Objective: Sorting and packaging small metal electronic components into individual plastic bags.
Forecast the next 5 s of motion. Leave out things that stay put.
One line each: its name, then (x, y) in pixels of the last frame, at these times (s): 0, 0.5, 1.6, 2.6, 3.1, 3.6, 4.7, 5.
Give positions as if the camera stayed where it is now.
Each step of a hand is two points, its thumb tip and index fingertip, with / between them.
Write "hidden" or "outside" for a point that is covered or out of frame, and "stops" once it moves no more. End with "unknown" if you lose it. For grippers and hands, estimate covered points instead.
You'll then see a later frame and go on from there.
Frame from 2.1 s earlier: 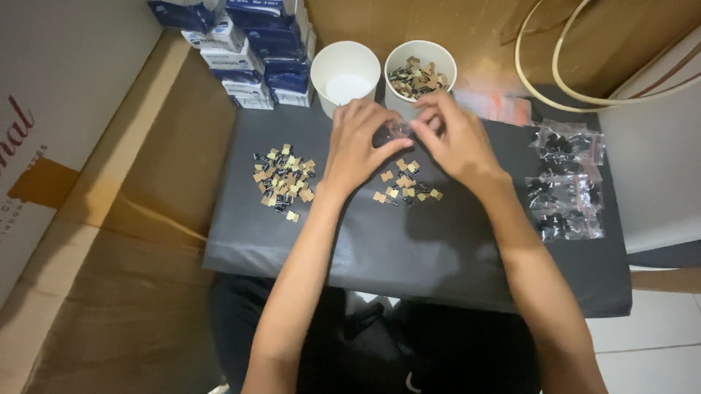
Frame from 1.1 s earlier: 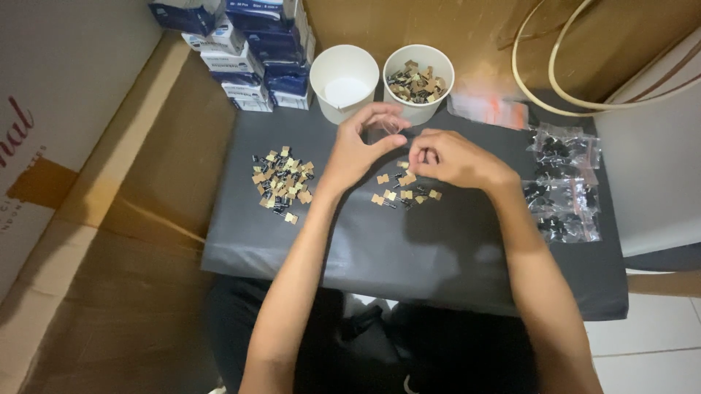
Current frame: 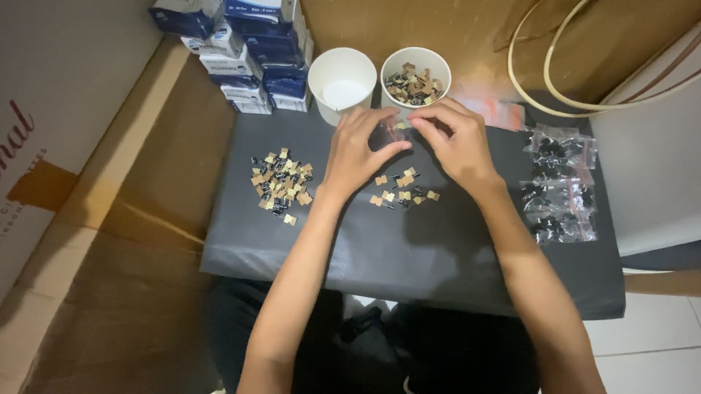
small clear zip bag: (392, 129) (389, 132) (393, 126) (400, 112) (401, 110) (401, 125) (389, 134) (390, 134)
gold and black metal component: (402, 126) (394, 133) hidden (389, 120) (392, 120) hidden hidden hidden
left hand: (410, 144)/(399, 110) (411, 145)/(400, 111) (419, 159)/(409, 96) (375, 105)/(384, 99) (373, 108)/(378, 107) (401, 131)/(394, 112) (406, 139)/(399, 103) (410, 144)/(403, 101)
right hand: (414, 119)/(412, 117) (405, 124)/(404, 124) (415, 126)/(407, 128) (421, 115)/(407, 109) (421, 111)/(412, 98) (416, 119)/(416, 118) (402, 130)/(385, 121) (404, 127)/(386, 121)

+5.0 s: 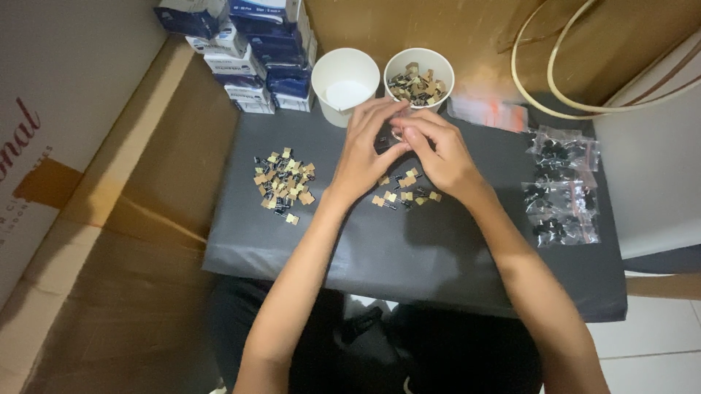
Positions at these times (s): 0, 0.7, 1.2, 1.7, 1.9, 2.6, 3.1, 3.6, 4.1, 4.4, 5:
small clear zip bag: (393, 134) (372, 120) (343, 127) (342, 122) (365, 130) (384, 132) (386, 136) (387, 138) (375, 131) (372, 127) (360, 125)
gold and black metal component: hidden hidden (351, 141) (351, 136) hidden hidden hidden (383, 160) (369, 147) (364, 143) (354, 144)
left hand: (414, 144)/(407, 101) (369, 115)/(387, 93) (304, 111)/(341, 92) (306, 105)/(338, 89) (337, 113)/(371, 97) (369, 119)/(399, 104) (376, 121)/(402, 108) (375, 117)/(406, 105) (352, 110)/(384, 92) (346, 105)/(378, 89) (339, 99)/(375, 89)
right hand: (407, 127)/(389, 121) (430, 115)/(432, 101) (395, 180)/(400, 173) (395, 137)/(392, 138) (386, 151)/(388, 130) (389, 140)/(388, 132) (386, 142)/(385, 139) (382, 149)/(382, 141) (396, 129)/(391, 132) (407, 143)/(406, 141) (393, 176)/(395, 170)

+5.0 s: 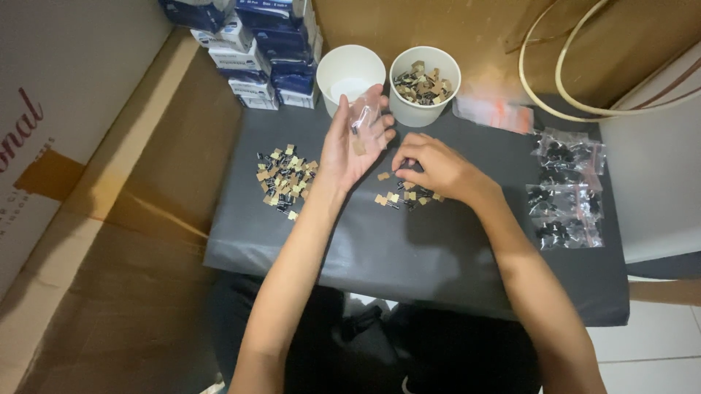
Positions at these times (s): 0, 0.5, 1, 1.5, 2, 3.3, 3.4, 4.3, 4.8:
small clear zip bag: (365, 123) (377, 129) (393, 140) (397, 146) (397, 146) (392, 150) (394, 147) (385, 126) (395, 126)
gold and black metal component: (358, 142) (368, 149) (375, 155) (380, 158) hidden hidden hidden hidden hidden
gold and black metal component: (401, 177) (416, 108) (413, 115) (404, 133) (399, 140) (386, 161) (386, 159) hidden hidden
left hand: (345, 96)/(381, 86) (363, 104)/(397, 98) (388, 117)/(423, 125) (394, 120)/(422, 133) (392, 114)/(423, 126) (394, 120)/(429, 142) (395, 123)/(427, 143) (371, 103)/(412, 116) (384, 103)/(421, 118)
right hand: (397, 175)/(400, 169) (428, 115)/(431, 105) (428, 112)/(434, 104) (413, 128)/(415, 122) (412, 133)/(414, 122) (405, 144)/(401, 139) (404, 136)/(408, 140) (425, 182)/(427, 170) (428, 172)/(426, 166)

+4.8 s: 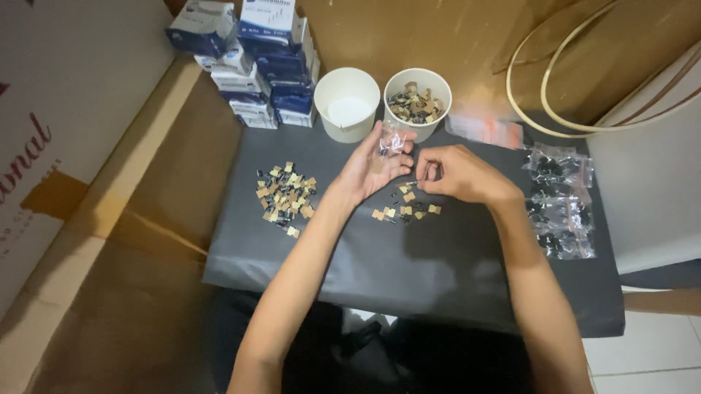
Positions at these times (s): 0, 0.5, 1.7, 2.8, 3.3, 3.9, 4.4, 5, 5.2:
small clear zip bag: (391, 143) (393, 155) (396, 149) (386, 151) (390, 153) (385, 151) (389, 151) (397, 160) (399, 161)
gold and black metal component: hidden hidden hidden (398, 194) (398, 194) (401, 184) (405, 119) (411, 128) (413, 133)
left hand: (380, 122)/(416, 136) (388, 130)/(423, 145) (383, 125)/(422, 139) (371, 126)/(408, 142) (375, 125)/(412, 141) (370, 127)/(409, 141) (373, 126)/(413, 141) (384, 135)/(428, 149) (385, 136)/(427, 153)
right hand: (424, 188)/(422, 182) (425, 186)/(422, 180) (422, 183)/(413, 174) (414, 165)/(410, 160) (415, 173)/(414, 175) (412, 186)/(413, 182) (415, 114)/(412, 105) (430, 117)/(430, 114) (424, 124)/(424, 120)

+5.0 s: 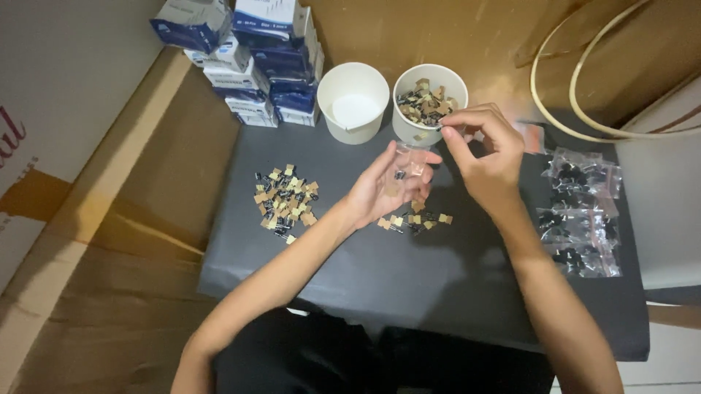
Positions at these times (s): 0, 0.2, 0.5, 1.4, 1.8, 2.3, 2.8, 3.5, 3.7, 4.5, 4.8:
small clear zip bag: (406, 169) (409, 170) (407, 172) (406, 169) (404, 174) (409, 169) (427, 151) stops
gold and black metal component: (423, 136) (425, 141) (410, 157) (403, 167) (402, 178) (403, 178) (419, 153) (420, 152) (423, 150) (426, 147) hidden
left hand: (392, 141)/(441, 156) (394, 142)/(439, 161) (398, 147)/(428, 162) (398, 140)/(430, 148) (397, 144)/(424, 162) (396, 141)/(431, 154) (418, 164)/(436, 170) (417, 154)/(435, 176) (416, 154)/(440, 170) (411, 158)/(411, 161) (414, 159)/(413, 161)
right hand: (444, 124)/(445, 121) (438, 131)/(438, 128) (419, 151)/(418, 145) (407, 158)/(407, 144) (407, 163)/(407, 158) (400, 171)/(408, 160) (422, 143)/(431, 130) (423, 142)/(435, 131) (428, 138)/(438, 131) (430, 137)/(447, 126) (425, 142)/(435, 134)

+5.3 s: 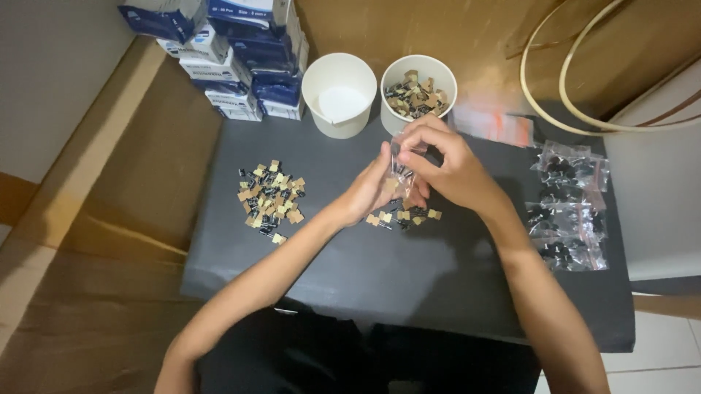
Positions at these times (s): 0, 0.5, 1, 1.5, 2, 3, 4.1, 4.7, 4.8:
small clear zip bag: (400, 171) (374, 141) (385, 155) (382, 158) (381, 155) (370, 151) (380, 155) (393, 172) (392, 173)
gold and black metal component: (407, 203) (407, 203) (407, 203) (407, 203) (407, 203) hidden (425, 151) (405, 149) (402, 153)
left hand: (385, 144)/(426, 155) (351, 128)/(394, 129) (351, 130)/(409, 127) (351, 128)/(409, 133) (352, 126)/(404, 126) (345, 125)/(395, 125) (358, 126)/(405, 128) (380, 141)/(420, 163) (381, 142)/(419, 163)
right hand: (398, 159)/(401, 155) (420, 133)/(428, 133) (390, 158)/(388, 156) (382, 157)/(383, 150) (400, 145)/(397, 145) (398, 208)/(401, 204) (426, 144)/(426, 131) (407, 141)/(418, 130) (404, 145)/(413, 133)

